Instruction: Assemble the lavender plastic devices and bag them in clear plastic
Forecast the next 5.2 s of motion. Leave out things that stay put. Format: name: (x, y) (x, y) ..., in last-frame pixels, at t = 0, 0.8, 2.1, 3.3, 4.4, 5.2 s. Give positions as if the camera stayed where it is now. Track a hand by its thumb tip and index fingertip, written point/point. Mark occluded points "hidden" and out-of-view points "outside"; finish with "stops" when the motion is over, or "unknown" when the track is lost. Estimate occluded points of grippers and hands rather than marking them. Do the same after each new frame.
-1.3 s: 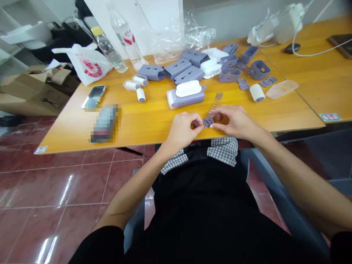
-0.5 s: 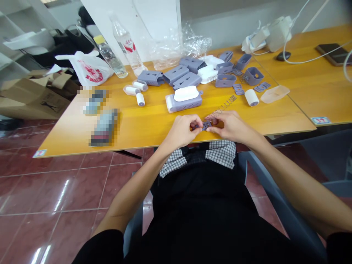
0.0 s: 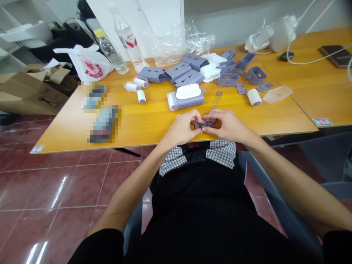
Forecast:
long metal coil spring: (215, 105) (216, 117) (215, 117) (230, 119) (220, 116) (219, 114)
left hand: (203, 129)/(199, 125) (202, 132)/(197, 124) (201, 131)/(192, 125) (201, 131)/(190, 124) stops
right hand: (202, 129)/(200, 125) (207, 131)/(202, 129) (207, 130)/(209, 129) (207, 131)/(203, 127) (206, 130)/(200, 125) (205, 129)/(205, 129)

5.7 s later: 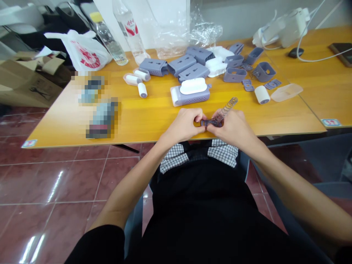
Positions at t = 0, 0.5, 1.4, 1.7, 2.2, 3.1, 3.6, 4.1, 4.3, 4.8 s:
long metal coil spring: (225, 110) (229, 116) (227, 125) (227, 126) (233, 130) (240, 125) (235, 125) (242, 127) (240, 126) (238, 128)
right hand: (207, 124)/(214, 127) (211, 126)/(206, 124) (211, 127)/(208, 127) (212, 128)/(208, 127) (214, 129)/(211, 130) (214, 129)/(210, 127) (215, 130)/(210, 128) (216, 130)/(212, 128) (216, 130)/(209, 125) (215, 130)/(209, 127)

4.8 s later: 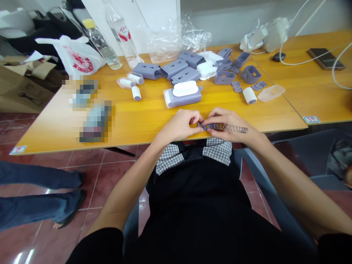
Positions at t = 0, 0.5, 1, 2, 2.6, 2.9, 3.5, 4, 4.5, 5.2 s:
long metal coil spring: (228, 128) (229, 127) (233, 129) (241, 124) (242, 125) (240, 128) (241, 125) (240, 125) stops
small lavender plastic plate: (203, 126) (204, 126) (204, 128) (208, 127) (208, 126) (207, 126) (208, 125) (207, 126) (206, 124) (208, 119)
left hand: (201, 129)/(191, 124) (203, 130)/(202, 125) (208, 133)/(206, 127) (208, 126)/(210, 129) (208, 125)/(210, 128) (206, 126)/(210, 128) (207, 125)/(209, 128) (207, 125)/(209, 127) (208, 124)/(210, 127) (209, 119)/(212, 122)
right hand: (207, 130)/(201, 128) (209, 132)/(204, 130) (209, 135)/(205, 130) (211, 132)/(207, 126) (211, 132)/(208, 126) (212, 131)/(205, 127) (212, 130)/(208, 125) (213, 130)/(209, 127) (209, 130)/(206, 123) (211, 122)/(208, 118)

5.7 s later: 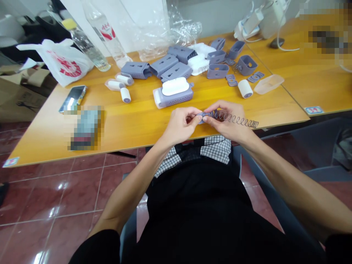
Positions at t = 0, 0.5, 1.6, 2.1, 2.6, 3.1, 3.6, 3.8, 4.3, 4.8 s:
long metal coil spring: (233, 119) (233, 114) (236, 105) (231, 120) (222, 122) (216, 123) (224, 123) (228, 125) (234, 126) (228, 128)
left hand: (202, 117)/(206, 119) (202, 116)/(207, 116) (202, 116)/(204, 118) (206, 113)/(206, 118) (205, 112)/(206, 118) (203, 113)/(204, 115) (204, 113)/(204, 115) stops
right hand: (201, 118)/(205, 115) (204, 115)/(206, 114) (203, 122)/(204, 114) (205, 120)/(204, 114) (206, 117)/(203, 112) (206, 115)/(203, 111) (206, 115)/(202, 112) (208, 116)/(202, 117) stops

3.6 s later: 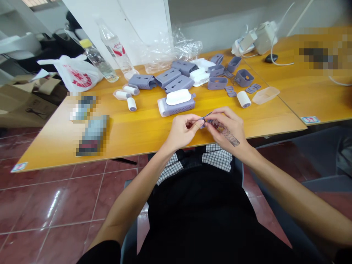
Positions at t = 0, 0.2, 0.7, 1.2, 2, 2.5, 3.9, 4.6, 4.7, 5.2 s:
long metal coil spring: (224, 131) (228, 134) (234, 135) (229, 136) (236, 129) (229, 131) (219, 112) (220, 114) (223, 107) (225, 113)
small lavender plastic plate: (202, 122) (203, 123) (205, 124) (205, 124) (209, 116) (209, 115) (208, 125) (205, 126) (204, 124) (208, 126)
left hand: (205, 122)/(206, 124) (205, 121)/(207, 124) (208, 121)/(209, 125) (207, 121)/(209, 125) (214, 124)/(209, 122) (210, 124)/(208, 122) (203, 123)/(202, 120) (201, 129)/(205, 125) (204, 130)/(203, 125) (205, 133)/(210, 122)
right hand: (208, 124)/(204, 121) (209, 125)/(204, 126) (211, 128)/(207, 129) (210, 127)/(204, 124) (210, 123)/(209, 119) (213, 124)/(208, 118) (205, 121)/(208, 117) (211, 126)/(212, 120) (211, 127)/(212, 122) (214, 128)/(211, 123)

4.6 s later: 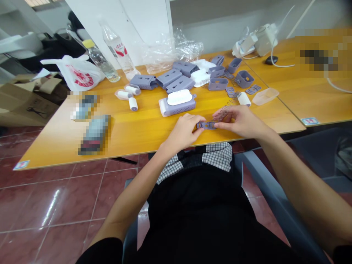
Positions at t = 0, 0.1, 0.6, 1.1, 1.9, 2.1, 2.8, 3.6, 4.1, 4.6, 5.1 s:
long metal coil spring: (221, 114) (224, 107) (226, 114) (216, 113) (239, 109) (240, 110) (238, 110) (241, 109) (241, 114) (247, 122) (246, 121)
small lavender plastic plate: (206, 125) (205, 124) (208, 125) (210, 127) (208, 126) (210, 126) (209, 127) (209, 124) (210, 127) (211, 129) (214, 125)
left hand: (202, 129)/(206, 125) (205, 130)/(204, 125) (206, 133)/(210, 122) (210, 137)/(212, 123) (212, 132)/(211, 124) (211, 126)/(211, 128) (206, 126)/(206, 127) (212, 128)/(208, 121) (211, 131)/(209, 125) (209, 129)/(211, 130) (206, 134)/(212, 130)
right hand: (212, 126)/(213, 120) (211, 127)/(213, 122) (215, 128)/(212, 122) (216, 130)/(214, 124) (215, 127)/(219, 122) (213, 127)/(216, 121) (215, 127)/(217, 121) (217, 124)/(221, 118) (213, 130)/(218, 123) (213, 131)/(221, 125) (214, 134)/(221, 127)

